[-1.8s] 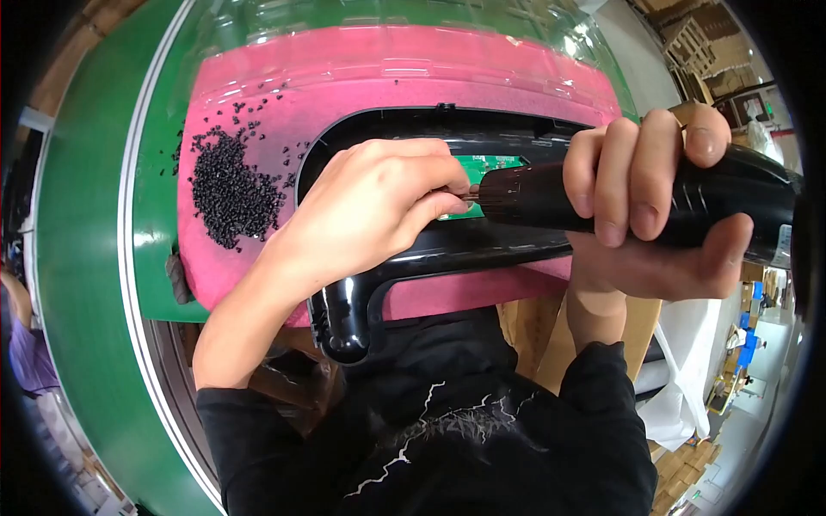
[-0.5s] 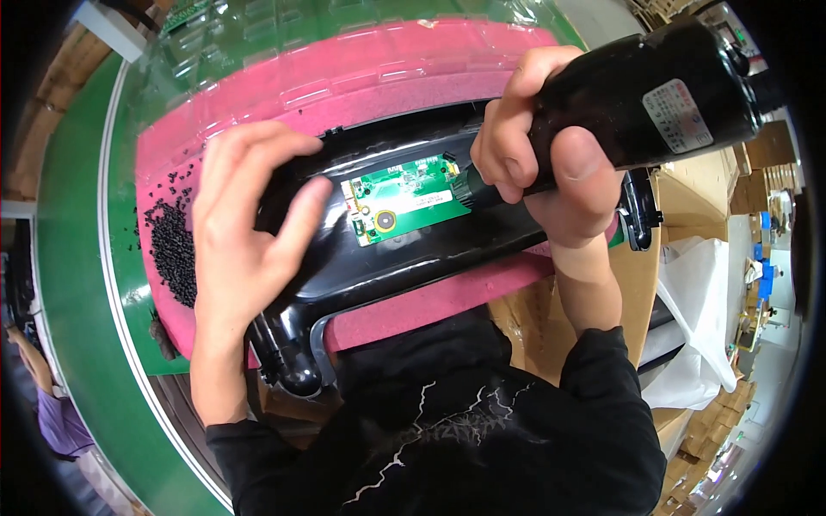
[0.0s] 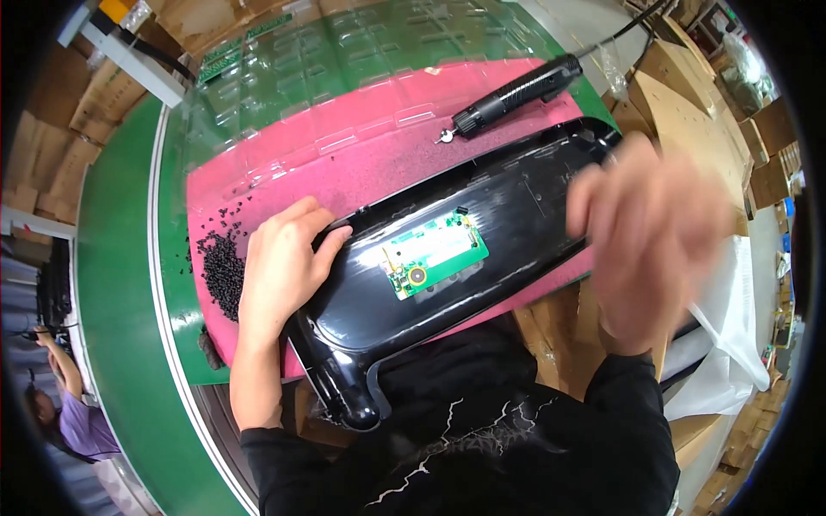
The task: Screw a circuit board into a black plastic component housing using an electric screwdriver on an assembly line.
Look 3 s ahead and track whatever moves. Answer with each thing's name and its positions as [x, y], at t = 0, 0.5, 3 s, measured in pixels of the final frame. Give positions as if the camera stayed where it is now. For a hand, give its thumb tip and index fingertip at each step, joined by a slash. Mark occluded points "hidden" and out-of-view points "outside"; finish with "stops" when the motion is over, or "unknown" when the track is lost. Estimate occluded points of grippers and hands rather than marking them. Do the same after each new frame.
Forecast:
black plastic housing: [458, 252] [358, 162] hidden
left hand: [340, 230]/[327, 222] [175, 349]/[164, 329] [163, 294]/[147, 272]
right hand: [651, 253]/[668, 199] [514, 506]/[492, 508] [698, 299]/[707, 299]

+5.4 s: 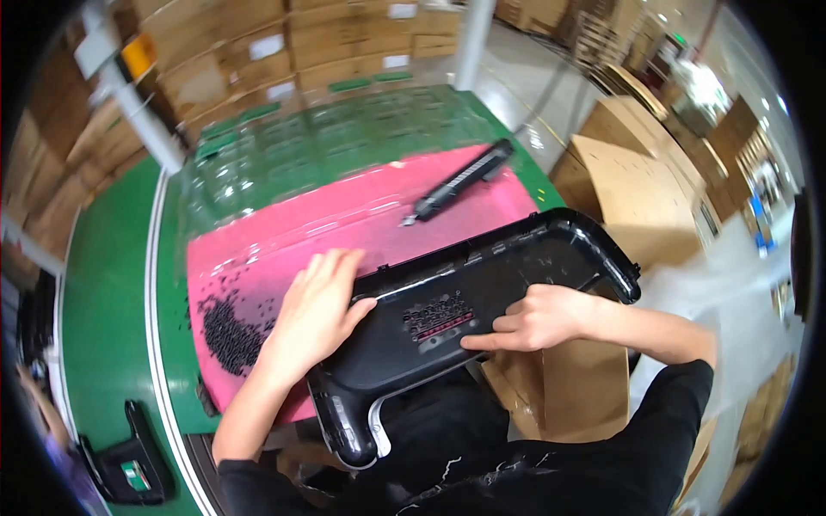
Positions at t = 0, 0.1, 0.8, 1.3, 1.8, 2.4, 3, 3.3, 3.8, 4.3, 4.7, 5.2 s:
black electric screwdriver: [462, 181] [462, 181] [462, 181] [462, 181] [462, 181] [462, 181] [462, 181] [462, 181] [462, 181] [462, 181] [451, 162] [425, 154]
black plastic housing: [471, 310] [441, 308] [416, 306] [386, 318] stops
green circuit board: hidden hidden [339, 88] [324, 200] [361, 280] [384, 317] [364, 304] [366, 304] [367, 305] [353, 296] stops
left hand: [361, 304]/[350, 258] [355, 303]/[346, 271] [333, 288]/[315, 290] [315, 272]/[283, 209] [333, 313]/[316, 256] [347, 360]/[335, 307] [340, 349]/[317, 309] [340, 349]/[319, 306] [343, 349]/[320, 308] [257, 279]/[246, 272] [259, 311]/[253, 300] [250, 294]/[246, 292]
right hand: [513, 340]/[478, 331] [479, 338]/[451, 325] [359, 102]/[351, 89] [340, 189]/[327, 179] [421, 243]/[418, 233] [439, 327]/[415, 273] [418, 310]/[397, 265] [418, 311]/[399, 266] [419, 313]/[400, 268] [471, 194]/[460, 159] [466, 131]/[483, 107] [448, 117]/[415, 107]

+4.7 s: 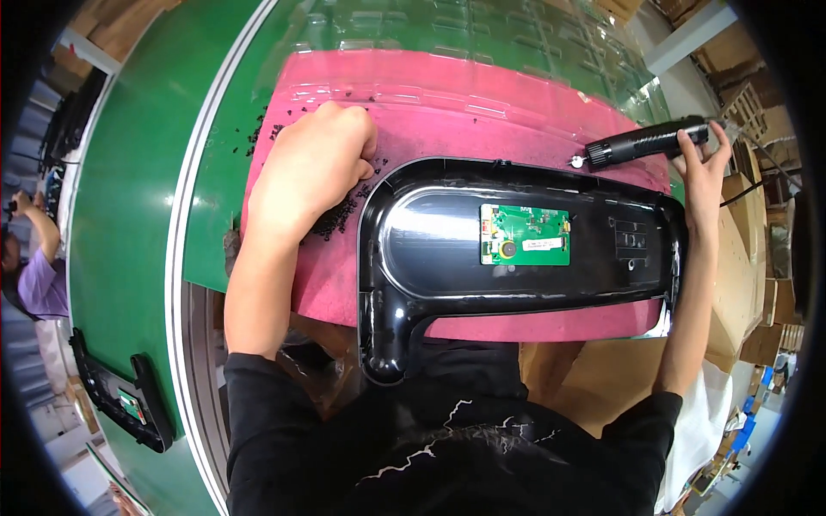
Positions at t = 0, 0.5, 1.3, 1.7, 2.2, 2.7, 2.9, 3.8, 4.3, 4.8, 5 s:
black electric screwdriver: [648, 142] [696, 148] [729, 237] [725, 263] [696, 258] [699, 262] [702, 277] [687, 296] [675, 295] [678, 291] [676, 301]
left hand: [357, 166]/[356, 149] [356, 139]/[351, 133] [350, 155]/[350, 148] [402, 142]/[396, 134] [350, 170]/[353, 156] [350, 144]/[352, 132] [461, 185]/[467, 165] [476, 132]/[482, 121] [508, 264]/[530, 244] [513, 216]/[508, 213] [502, 217]/[497, 210]
right hand: [683, 132]/[702, 123] [733, 142]/[706, 95] [786, 273]/[779, 179] [785, 323]/[788, 218] [776, 319]/[775, 221] [772, 320]/[773, 223] [767, 346]/[779, 243] [748, 403]/[785, 309] [744, 393]/[768, 291] [758, 374]/[769, 262] [736, 398]/[766, 302]

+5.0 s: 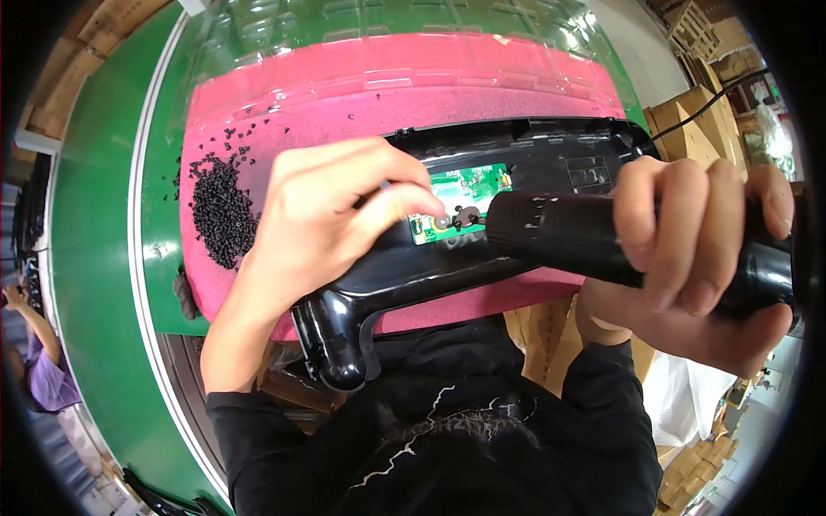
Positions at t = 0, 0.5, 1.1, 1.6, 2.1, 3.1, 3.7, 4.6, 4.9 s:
black electric screwdriver: [639, 241] [640, 249] [649, 233] [644, 128] [617, 110] [613, 207] [553, 132] [596, 180] [609, 222]
small black screws: [449, 219] [443, 230] hidden hidden hidden [454, 220] [447, 213] [435, 203] [446, 234]
left hand: [416, 195]/[408, 189] [442, 240]/[431, 210] [442, 253]/[421, 219] [430, 240]/[412, 228] [420, 235]/[399, 227] [439, 228]/[432, 208] [403, 159]/[380, 165] [421, 208]/[415, 187] [440, 241]/[439, 228]
right hand: [754, 345]/[769, 212] [762, 351]/[777, 248] [771, 310]/[763, 193] [668, 111]/[615, 74] [558, 86]/[543, 66] [765, 309]/[734, 158] [645, 132]/[523, 72] [789, 249]/[703, 91] [776, 315]/[742, 157]

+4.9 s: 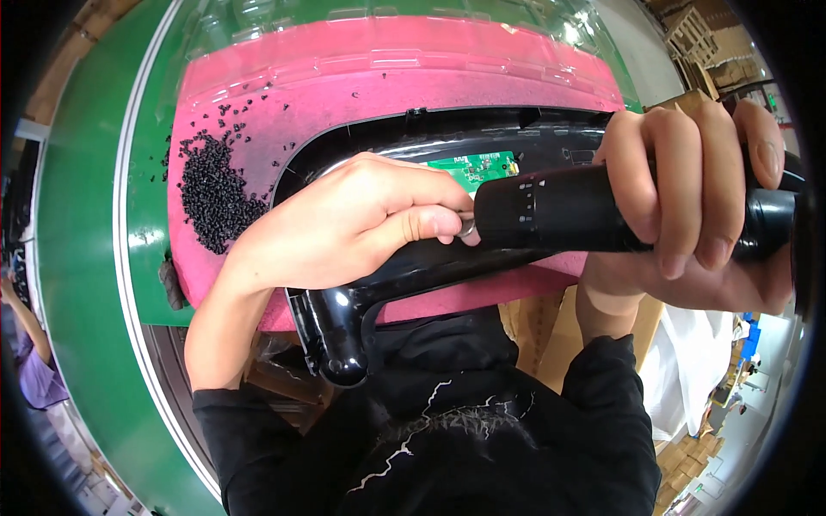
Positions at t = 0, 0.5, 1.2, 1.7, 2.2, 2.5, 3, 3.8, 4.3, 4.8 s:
black electric screwdriver: [639, 209] [620, 191] [613, 168] [643, 219] [656, 244] [669, 176] [652, 151] [584, 103] [581, 97] [579, 91]
black plastic housing: [465, 252] [465, 252] [465, 252] [465, 252] [465, 252] [465, 252] [465, 252] [465, 219] [488, 121] hidden
green circuit board: [472, 174] [472, 174] [472, 174] [472, 174] [472, 174] [476, 190] [479, 188] [469, 217] [386, 183] hidden
white foam wrapping sheet: [687, 368] [687, 368] [687, 368] [687, 368] [687, 368] [687, 368] [687, 368] [687, 368] [687, 368] [667, 365]
left hand: [456, 224]/[453, 211] [423, 134]/[426, 141] [433, 196]/[424, 179] [444, 209]/[443, 193] [448, 251]/[456, 189] [412, 235]/[433, 158] [417, 234]/[433, 161] [381, 169]/[363, 152] [275, 181]/[270, 154] [51, 225]/[37, 217]
right hand: [784, 304]/[761, 159] [718, 250]/[609, 119] [703, 234]/[561, 111] [783, 335]/[762, 202] [764, 336]/[759, 217] [745, 213]/[670, 121] [697, 173]/[615, 109] [648, 68]/[630, 70] [715, 222]/[740, 202] [649, 339]/[656, 344]

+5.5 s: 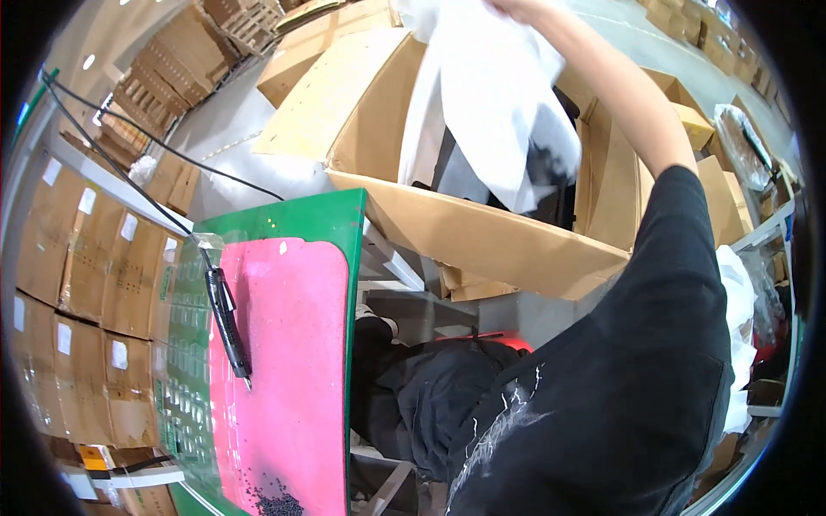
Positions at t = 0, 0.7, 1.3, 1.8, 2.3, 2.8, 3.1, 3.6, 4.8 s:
white foam wrapping sheet: [490, 97] [497, 48] [484, 36] [470, 27] [715, 346] [698, 350] [712, 331] hidden hidden
black plastic housing: hidden hidden [549, 172] [549, 172] [549, 172] [549, 172] [549, 172] [535, 161] [291, 300]
left hand: outside [291, 481]/[264, 478] [395, 230]/[362, 200] [441, 222]/[432, 195] [420, 217]/[413, 194] [403, 223]/[400, 200] [420, 226]/[423, 199] [444, 320]/[442, 302] unknown

